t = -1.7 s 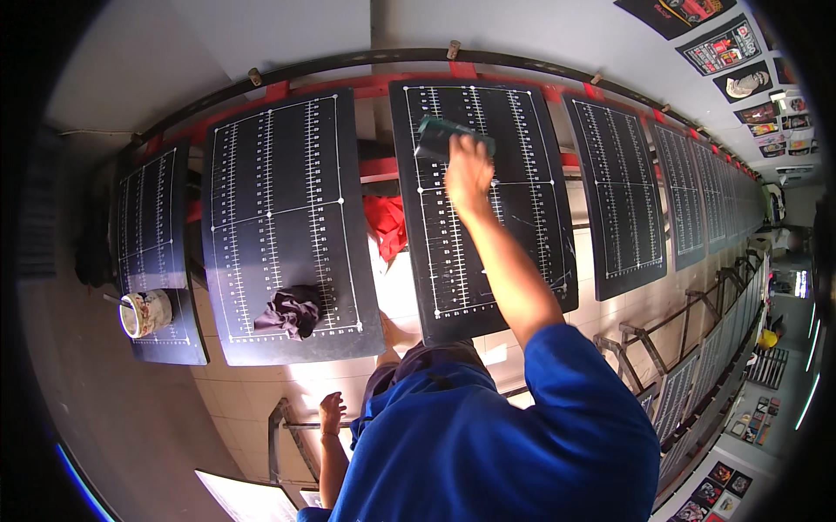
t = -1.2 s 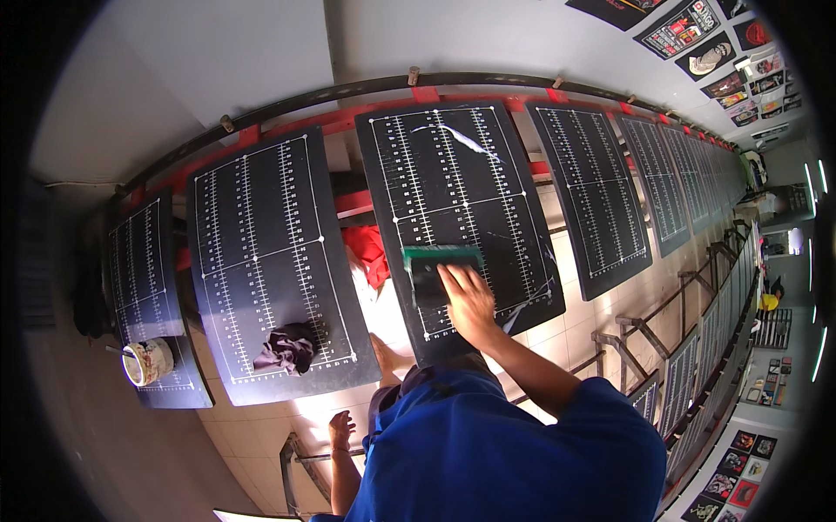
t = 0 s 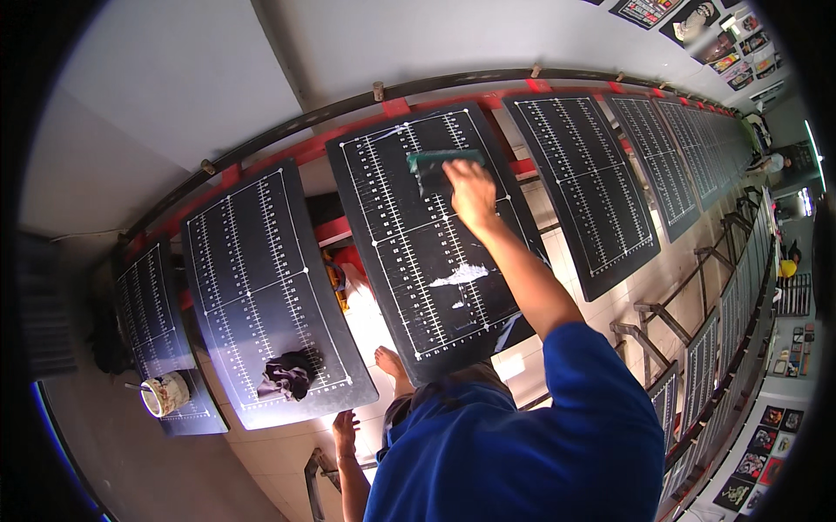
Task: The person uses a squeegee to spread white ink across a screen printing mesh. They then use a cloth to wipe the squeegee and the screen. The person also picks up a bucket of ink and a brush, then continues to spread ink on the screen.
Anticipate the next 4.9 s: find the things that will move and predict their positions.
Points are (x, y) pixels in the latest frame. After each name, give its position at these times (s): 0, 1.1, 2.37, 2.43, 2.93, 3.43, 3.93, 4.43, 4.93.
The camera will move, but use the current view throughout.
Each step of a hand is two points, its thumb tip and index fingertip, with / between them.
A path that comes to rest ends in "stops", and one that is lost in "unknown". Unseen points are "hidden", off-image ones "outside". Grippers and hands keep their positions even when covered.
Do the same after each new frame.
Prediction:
black squeegee with green blade: (444, 171) (448, 300) (459, 129) (464, 140) (519, 310) (534, 291) (466, 298) (464, 316) (447, 308)
left hand: (348, 411)/(351, 409) (353, 422)/(356, 420) (356, 424)/(358, 422) (358, 427)/(360, 424) (334, 401)/(336, 398) (307, 419)/(311, 418) (312, 395)/(318, 393) (313, 427)/(317, 425) (324, 422)/(327, 419)
right hand: (460, 191)/(449, 171) (466, 305)/(443, 284) (475, 137)/(461, 125) (486, 150)/(471, 134) (524, 336)/(530, 311) (547, 312)/(549, 294) (466, 307)/(476, 305) (480, 341)/(481, 318) (469, 331)/(454, 306)

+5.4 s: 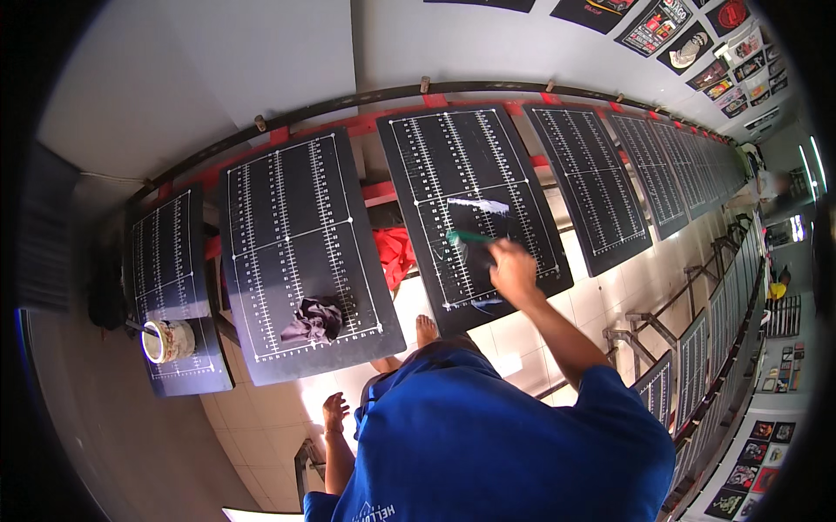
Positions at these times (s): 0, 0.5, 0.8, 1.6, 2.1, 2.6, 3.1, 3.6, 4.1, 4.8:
black squeegee with green blade: (481, 253) (463, 231) (479, 290) (486, 180) (326, 193) (314, 212) (287, 212) (327, 236) (387, 284) (567, 264)
left hand: (338, 393)/(341, 392) (342, 407)/(345, 406) (341, 384)/(344, 383) (287, 399)/(291, 396) (279, 378)/(282, 374) (254, 373)/(258, 368) (260, 374)/(259, 368) (254, 349)/(259, 343) (272, 340)/(279, 333) (275, 339)/(280, 331)
right hand: (494, 266)/(491, 248) (479, 252)/(472, 229) (499, 306)/(488, 286) (498, 188)/(490, 183) (326, 195)/(336, 191) (329, 228)/(330, 216) (266, 224)/(271, 224) (331, 246)/(335, 235) (388, 294)/(393, 277) (565, 277)/(572, 271)

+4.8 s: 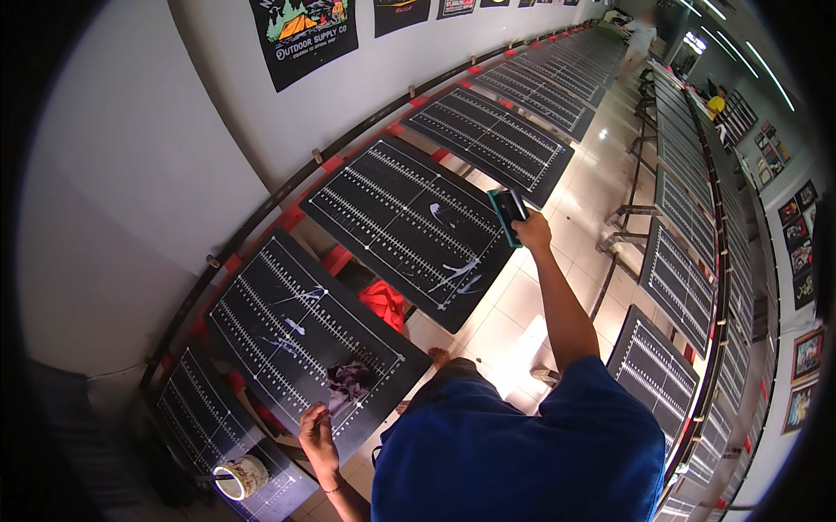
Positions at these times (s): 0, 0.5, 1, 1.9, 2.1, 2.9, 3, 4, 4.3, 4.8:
black squeegee with green blade: (509, 214) (436, 215) (487, 219) (426, 274) (436, 249) (320, 268) (303, 313) (349, 363) (345, 363) (357, 356)
crumpled purple-gray cloth: (349, 382) (349, 382) (349, 382) (349, 382) (349, 382) (349, 382) (349, 382) (314, 433) (321, 419) (323, 428)
left hand: (325, 418)/(325, 408) (362, 376)/(365, 368) (348, 386)/(353, 377) (317, 433)/(321, 423) (316, 436)/(319, 425) (353, 401)/(344, 395) (344, 412)/(335, 407) (301, 449)/(303, 451) (304, 454)/(303, 447) (324, 429)/(324, 430)
right hand: (514, 224)/(517, 216) (456, 222)/(450, 215) (502, 228)/(497, 218) (431, 268)/(438, 264) (444, 246)/(442, 243) (333, 268)/(331, 263) (328, 312)/(328, 304) (372, 373)/(361, 357) (372, 373)/(357, 357) (377, 370)/(365, 350)

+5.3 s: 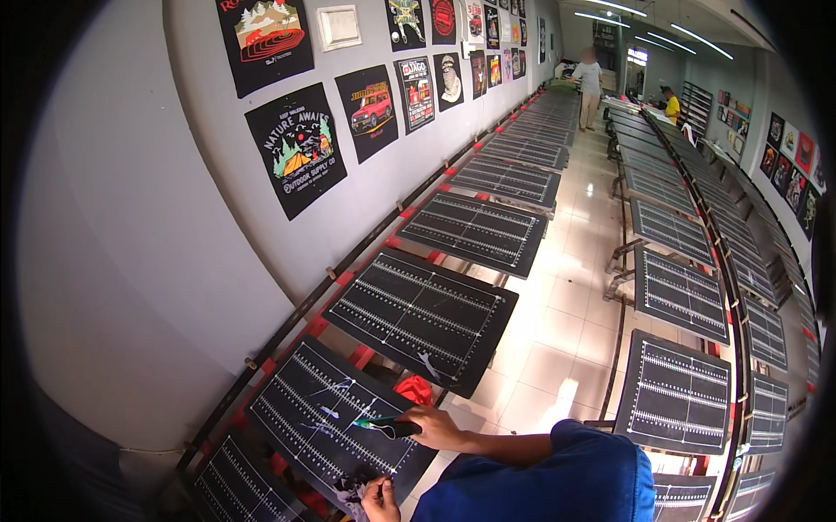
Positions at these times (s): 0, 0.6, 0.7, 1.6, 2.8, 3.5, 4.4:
black squeegee with green blade: (391, 425) (430, 402) (441, 402) (477, 349) (505, 346) (413, 336) (453, 360)
crumpled purple-gray cloth: (358, 487) (358, 495) (358, 493) (352, 490) (361, 482) (361, 482) (383, 482)
left hand: (389, 485)/(389, 484) (409, 473)/(407, 468) (410, 472)/(411, 469) (394, 484)/(392, 477) outside (333, 519)/(323, 514) (393, 502)/(386, 510)
right hand: (411, 435)/(399, 418) (441, 420)/(442, 410) (448, 418)/(450, 411) (482, 362)/(481, 350) (509, 362)/(507, 351) (428, 328)/(415, 325) (467, 347)/(454, 354)

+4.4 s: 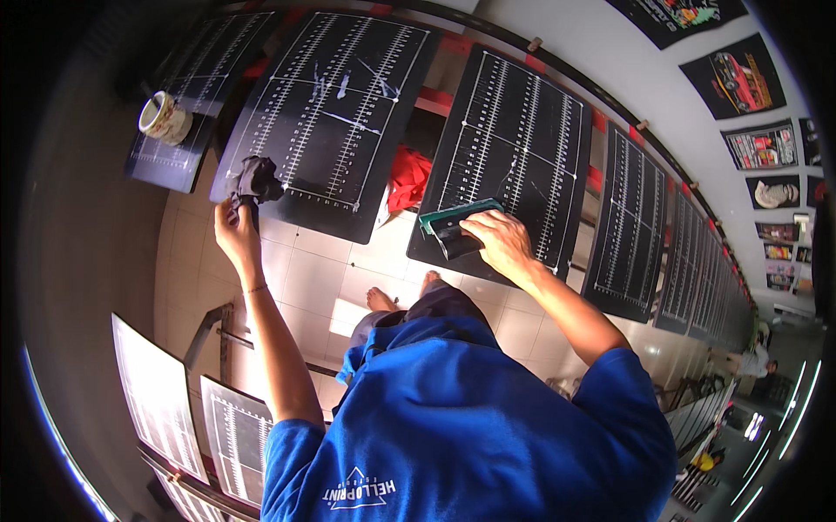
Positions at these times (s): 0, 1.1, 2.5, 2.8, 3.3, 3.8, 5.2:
black squeegee with green blade: (458, 226) (546, 170) (440, 123) (528, 170) (559, 156) (553, 225) (532, 209)
crumpled purple-gray cloth: (256, 183) (340, 313) (247, 229) (266, 193) (284, 190) (278, 193) (212, 151)
left hand: (241, 204)/(232, 199) (330, 332)/(325, 329) (253, 250)/(246, 250) (273, 211)/(258, 210) (268, 209)/(247, 198) (257, 207)/(243, 195) (210, 177)/(204, 164)
right hand: (481, 241)/(467, 226) (563, 171)/(544, 165) (467, 137)/(466, 120) (541, 200)/(539, 180) (569, 177)/(565, 159) (559, 249)/(564, 226) (533, 216)/(535, 211)

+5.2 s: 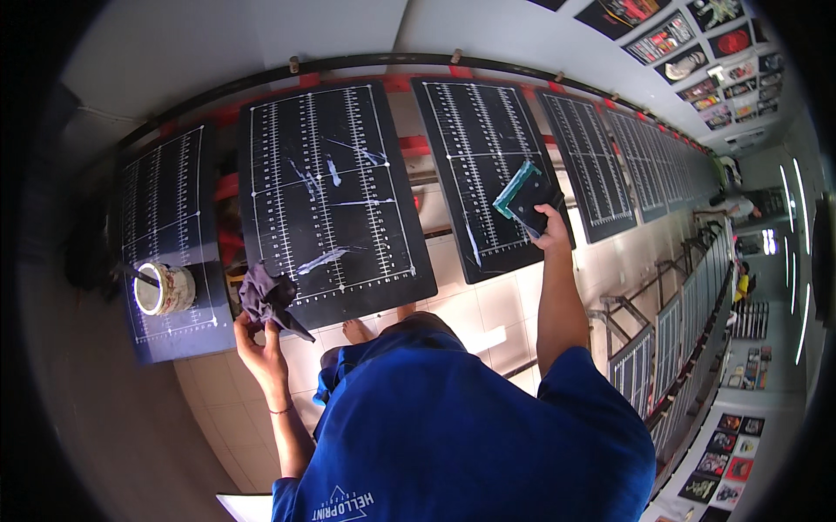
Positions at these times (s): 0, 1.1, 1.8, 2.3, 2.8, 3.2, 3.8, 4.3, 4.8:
black squeegee with green blade: (529, 198) (329, 101) (505, 243) (491, 249) (490, 209) (497, 240) (530, 195) (353, 185) (374, 249)
crumpled purple-gray cloth: (268, 296) (296, 401) (291, 273) (320, 276) (348, 307) (358, 316) (320, 336) (275, 356) (252, 345)
left hand: (270, 320)/(254, 311) (308, 413)/(291, 416) (290, 306)/(276, 294) (318, 304)/(301, 291) (356, 333)/(336, 328) (369, 339)/(349, 337) (331, 357)/(314, 355) (287, 380)/(271, 378) (261, 367)/(246, 362)
right hand: (534, 204)/(531, 198) (346, 102)/(344, 98) (525, 262)/(520, 239) (513, 266)/(503, 246) (514, 220)/(502, 203) (514, 244)/(501, 233) (549, 194)/(537, 190) (377, 186)/(376, 178) (405, 251)/(398, 232)

